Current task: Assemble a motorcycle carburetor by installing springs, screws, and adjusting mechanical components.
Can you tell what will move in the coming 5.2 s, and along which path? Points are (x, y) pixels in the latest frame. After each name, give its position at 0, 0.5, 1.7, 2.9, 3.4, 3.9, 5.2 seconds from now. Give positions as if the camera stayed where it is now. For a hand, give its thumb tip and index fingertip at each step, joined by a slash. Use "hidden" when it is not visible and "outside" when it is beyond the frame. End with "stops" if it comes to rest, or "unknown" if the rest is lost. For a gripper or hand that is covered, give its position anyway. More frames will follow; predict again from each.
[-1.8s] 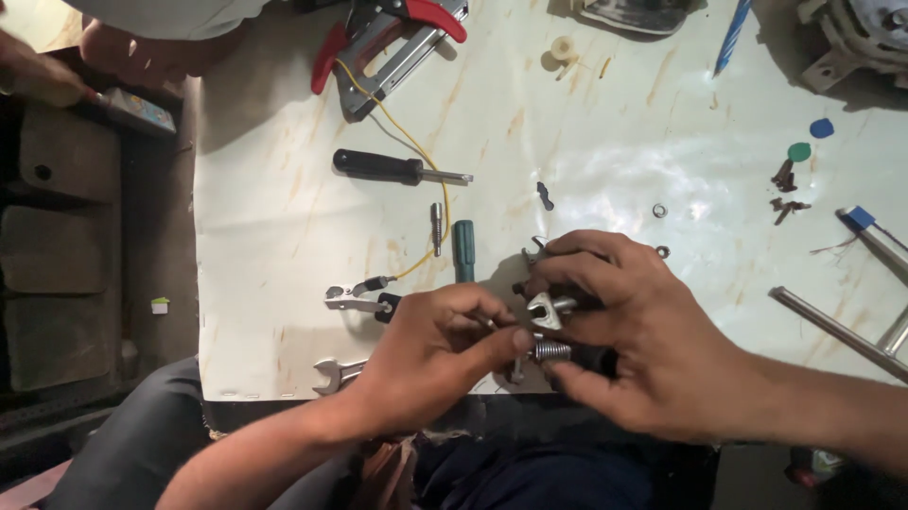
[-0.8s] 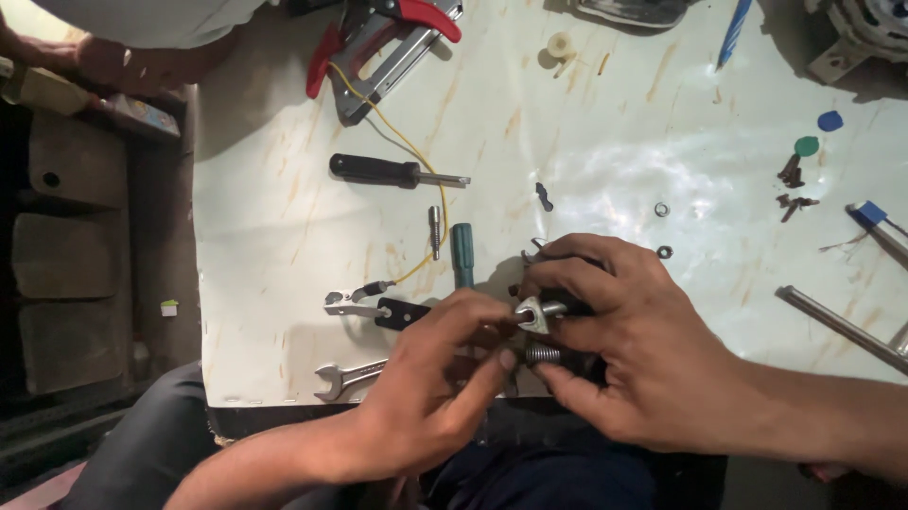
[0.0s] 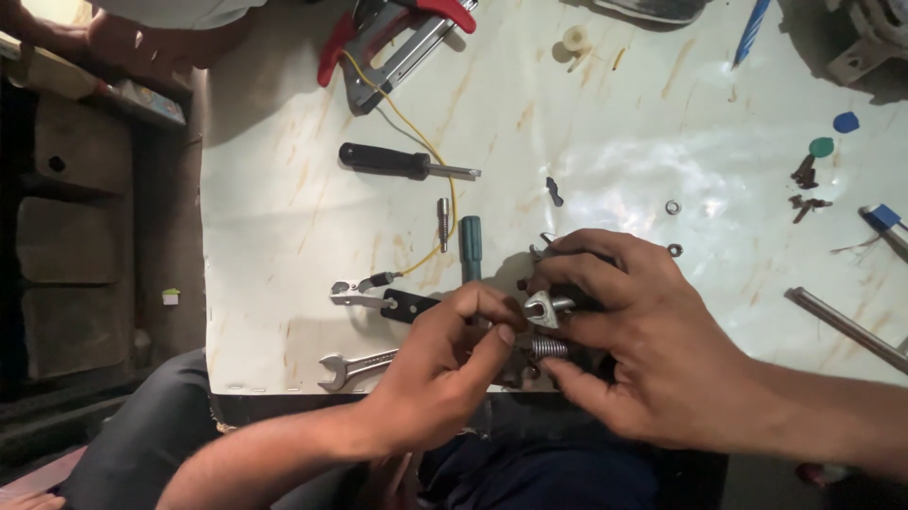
left hand: (508, 335)/(514, 328) (515, 342)/(515, 328) (503, 320)/(513, 309) (522, 356)/(520, 325) (510, 361)/(513, 326) (512, 375)/(516, 327) (506, 379)/(501, 342)

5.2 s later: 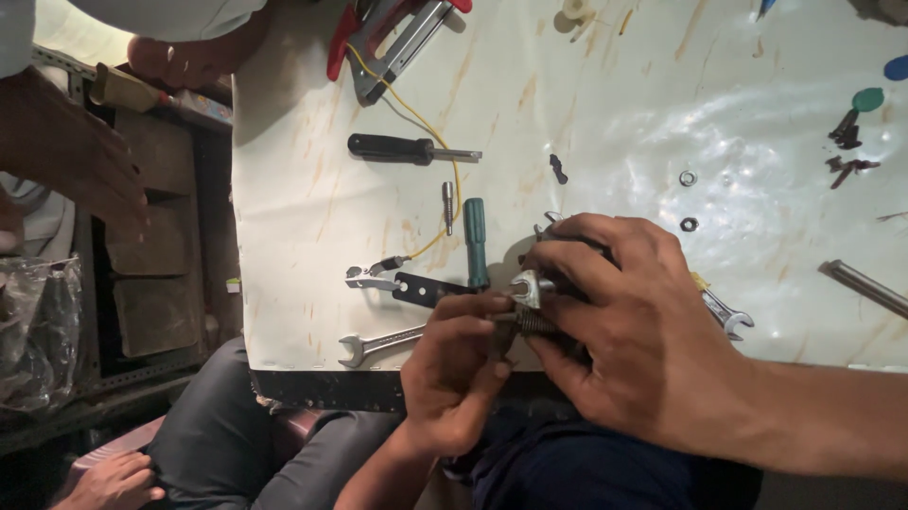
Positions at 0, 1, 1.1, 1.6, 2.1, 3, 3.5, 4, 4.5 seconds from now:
metal carburetor body: (559, 295) (556, 294) (558, 293) (559, 293) (556, 292) (586, 318) (652, 319) (607, 310) (631, 314)
metal throttle lever plate: (501, 331) (498, 333) (501, 338) (511, 330) (501, 330) (519, 337) (528, 330) (536, 324) (543, 319)
left hand: (499, 360)/(488, 323) (496, 352)/(497, 311) (499, 354)/(503, 323) (515, 351)/(511, 319) (517, 356)/(511, 302) (542, 366)/(541, 320) (608, 367)/(613, 328) (558, 347)/(564, 317) (555, 339)/(560, 314)
right hand: (542, 347)/(537, 306) (543, 348)/(539, 305) (545, 346)/(535, 304) (542, 349)/(540, 304) (540, 345)/(540, 306) (570, 370)/(577, 343) (635, 377)/(642, 333) (611, 365)/(622, 339) outside

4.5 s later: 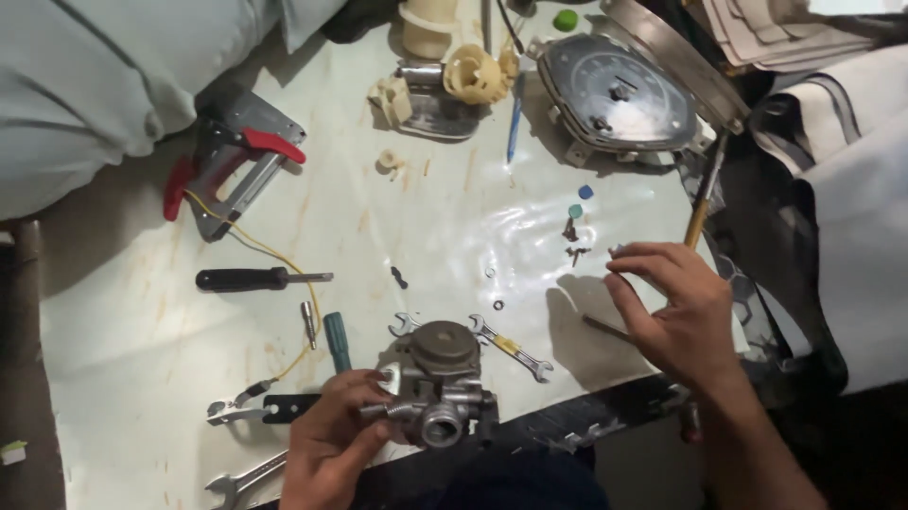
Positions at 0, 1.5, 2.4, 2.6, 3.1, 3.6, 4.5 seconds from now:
metal carburetor body: (440, 385) (403, 481) (402, 474) (402, 475) (399, 476) (397, 474) (421, 508)
metal throttle lever plate: (372, 411) (379, 469) (373, 473) (371, 475) (370, 474) (372, 465) (381, 491)
left hand: (385, 426)/(385, 402) (384, 490)/(395, 462) (384, 506)/(366, 438) (384, 505)/(367, 447) (384, 500)/(366, 445) (371, 488)/(368, 431) outside/(394, 465)
right hand: (609, 279)/(612, 266) (395, 494)/(382, 449) (397, 481)/(386, 450) (395, 485)/(383, 453) (396, 484)/(386, 458) (389, 482)/(384, 452) (370, 422)/(293, 417)

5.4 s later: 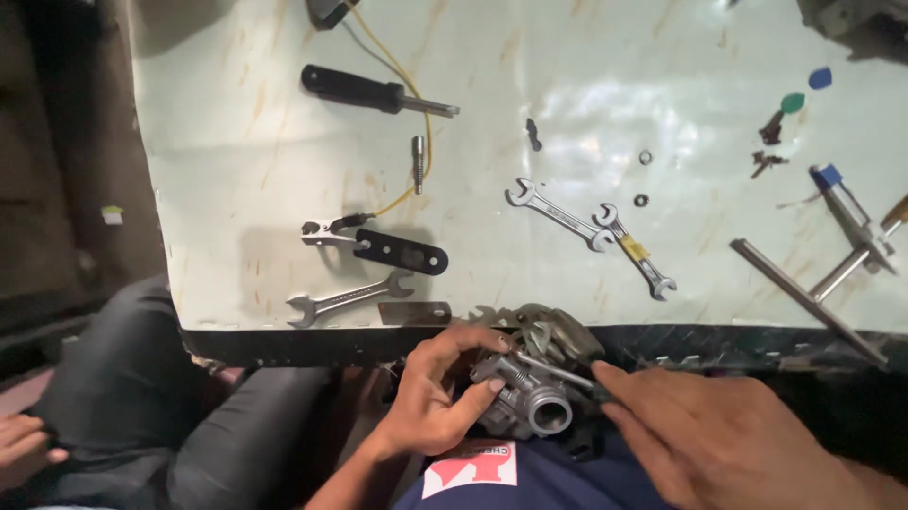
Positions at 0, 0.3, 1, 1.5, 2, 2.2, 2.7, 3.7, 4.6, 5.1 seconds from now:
metal carburetor body: (539, 375) (542, 375) (546, 381) (544, 382) (536, 384) (535, 384) (533, 390) (535, 411) (545, 416) (543, 410)
metal throttle lever plate: (488, 368) (491, 368) (497, 379) (491, 375) (484, 378) (481, 374) (483, 378) (494, 383) (508, 380) (505, 381)
green-handled screwdriver: (596, 390) (588, 381) (591, 387) (599, 405) (617, 391) (582, 388) (558, 379) hidden hidden (572, 389)
left hand: (493, 384)/(501, 347) (497, 385)/(502, 353) (515, 391)/(505, 355) (504, 388)/(507, 350) (489, 399)/(506, 375) (492, 393)/(506, 372) (490, 398)/(507, 371) (502, 404)/(515, 369) (520, 400)/(519, 362) (521, 407)/(518, 369)
right hand: (627, 430)/(609, 369) (599, 401)/(591, 357) (600, 406)/(597, 371) (606, 416)/(606, 387) (618, 420)/(616, 373) (599, 425)/(593, 381) (650, 442)/(583, 377) (601, 357)/(610, 338) (616, 380)/(637, 375) (671, 452)/(623, 375)

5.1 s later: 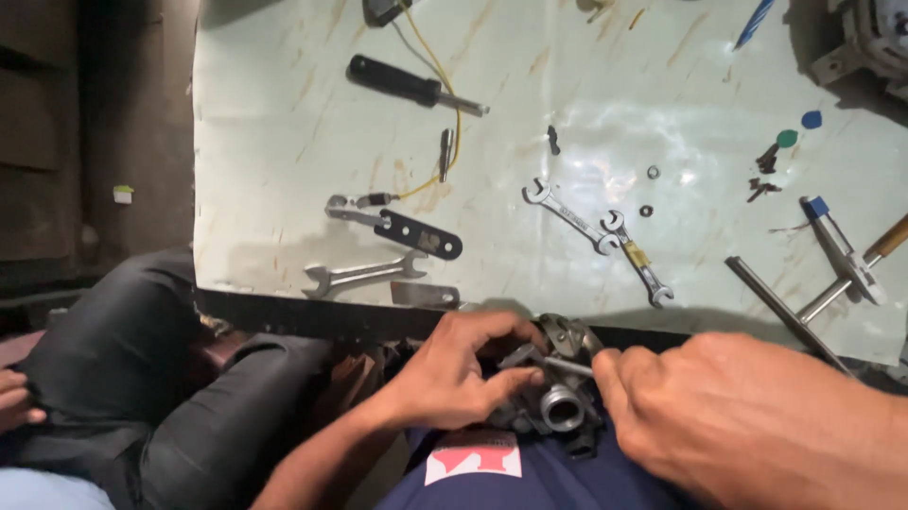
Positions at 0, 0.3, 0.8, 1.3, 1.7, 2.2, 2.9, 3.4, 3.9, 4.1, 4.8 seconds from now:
metal carburetor body: (556, 384) (550, 385) (556, 395) (548, 384) (543, 382) (551, 384) (529, 386) (539, 375) (531, 377) stops
metal throttle lever plate: (521, 356) (518, 352) (530, 364) (520, 360) (516, 354) (522, 354) (494, 357) (488, 374) (481, 374) (479, 372) (486, 366)
green-handled screwdriver: (582, 370) (574, 347) (597, 356) (588, 354) (586, 353) (582, 341) (590, 373) (595, 393) (574, 390) (573, 405) (608, 375)
left hand: (535, 380)/(533, 345) (528, 379)/(532, 345) (541, 391)/(552, 358) (510, 381)/(536, 345) (512, 377)/(534, 342) (522, 378)/(534, 338) (494, 382)/(509, 348) (489, 392)/(502, 356) (476, 391)/(498, 358) (477, 389)/(495, 360) (482, 385)/(497, 356)
right hand: (678, 423)/(633, 355) (659, 366)/(641, 327) (633, 371)/(645, 357) (686, 382)/(652, 341) (678, 388)/(613, 324) (680, 377)/(649, 325) (680, 360)/(645, 302) (607, 414)/(605, 367) (581, 414)/(581, 378) (581, 413)/(582, 388) (579, 386)/(607, 356)

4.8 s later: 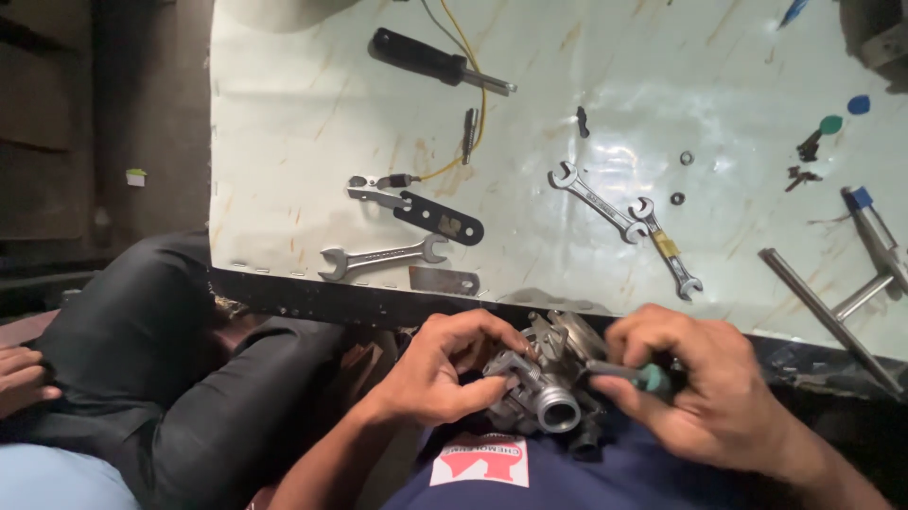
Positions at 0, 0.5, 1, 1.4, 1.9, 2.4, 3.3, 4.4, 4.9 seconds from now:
metal carburetor body: (552, 380) (541, 395) (534, 393) (532, 397) (531, 389) (529, 379) (525, 391) (533, 402) (543, 396)
green-handled screwdriver: (636, 375) (532, 336) (549, 337) (543, 314) (562, 320) (570, 337) (553, 341) (502, 319) (512, 296)
left hand: (500, 382)/(516, 353) (503, 391)/(511, 337) (495, 395)/(507, 357) (503, 394)/(512, 353) (500, 391)/(509, 353) (515, 398)/(506, 329) (523, 393)/(506, 314) (532, 399)/(521, 334) (524, 394)/(532, 313)
right hand: (603, 386)/(634, 355) (553, 366)/(518, 336) (548, 381)/(536, 337) (537, 368)/(529, 341) (547, 366)/(543, 341) (546, 376)/(533, 337) (535, 376)/(521, 346) (509, 364)/(488, 348) (512, 344)/(505, 337)

